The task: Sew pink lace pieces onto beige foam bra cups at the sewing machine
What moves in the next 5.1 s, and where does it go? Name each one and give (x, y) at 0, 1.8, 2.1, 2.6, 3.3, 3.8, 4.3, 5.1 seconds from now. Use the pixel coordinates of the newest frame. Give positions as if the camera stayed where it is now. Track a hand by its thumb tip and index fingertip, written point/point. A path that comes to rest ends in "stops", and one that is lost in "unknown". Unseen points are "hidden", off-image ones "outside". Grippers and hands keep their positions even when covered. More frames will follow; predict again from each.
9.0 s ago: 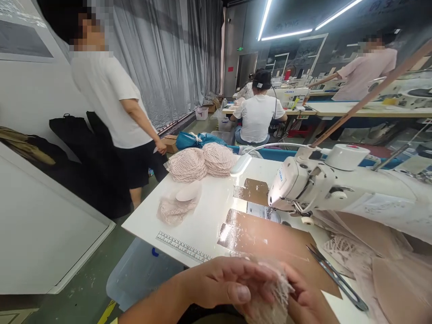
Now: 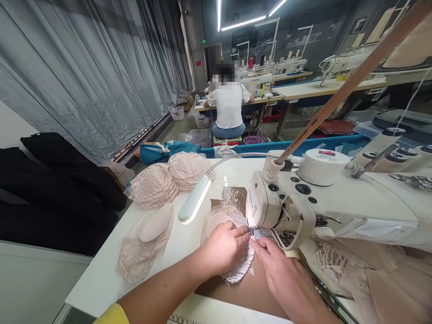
beige foam bra cup with pink lace: (229, 243) (178, 272) (184, 259) (151, 250) stops
beige foam bra cup with pink lace: (145, 241) (150, 313) (193, 318) outside outside outside outside outside
left hand: (247, 246)/(253, 237) (123, 306)/(150, 285) (208, 281)/(213, 263) outside/(217, 292) outside/(241, 322) outside outside/(229, 313) outside

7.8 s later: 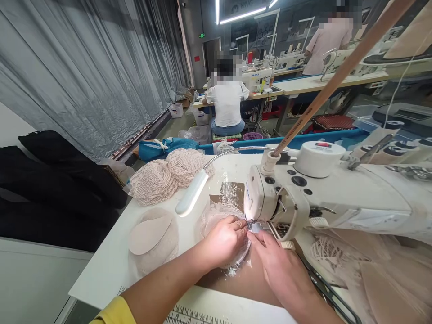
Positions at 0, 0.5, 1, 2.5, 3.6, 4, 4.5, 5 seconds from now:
beige foam bra cup with pink lace: (225, 236) (224, 233) (224, 271) (240, 287) (221, 252) stops
left hand: (249, 236)/(250, 237) (242, 230)/(246, 223) (226, 266)/(244, 268) (244, 257)/(252, 239) (238, 259)/(236, 262) (233, 265)/(240, 266) (238, 274)/(252, 271) (242, 275)/(254, 262)
right hand: (272, 249)/(249, 233) (273, 251)/(250, 235) (265, 256)/(249, 249) (265, 253)/(251, 243) (268, 255)/(256, 250) (277, 295)/(252, 282) (277, 297)/(251, 277) (271, 280)/(253, 274)

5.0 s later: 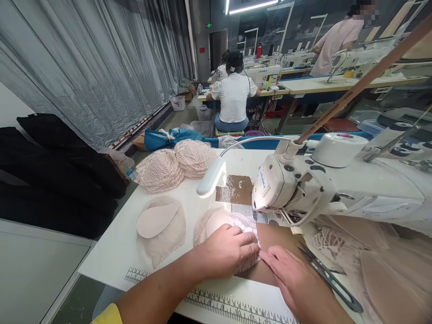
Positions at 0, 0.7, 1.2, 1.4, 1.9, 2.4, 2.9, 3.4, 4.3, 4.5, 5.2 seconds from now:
beige foam bra cup with pink lace: (227, 237) (227, 232) (228, 214) (227, 212) (227, 207) (226, 212) (232, 244) (232, 242) (232, 224) (232, 220) (232, 217)
left hand: (248, 259)/(260, 248) (244, 248)/(256, 234) (244, 227)/(254, 218) (246, 227)/(255, 221) (242, 224)/(252, 218) (242, 223)/(245, 215) (251, 231)/(255, 227) (250, 237)/(257, 224) (247, 234)/(256, 224) (248, 233)/(256, 225) (252, 238)/(253, 223)
right hand: (276, 264)/(257, 259) (277, 257)/(261, 259) (273, 241)/(254, 230) (274, 240)/(254, 226) (272, 235)/(255, 223) (268, 233)/(254, 223) (270, 238)/(253, 229) (270, 238)/(254, 227) (269, 232)/(255, 222) (269, 234)/(254, 225) (269, 233)/(257, 222)

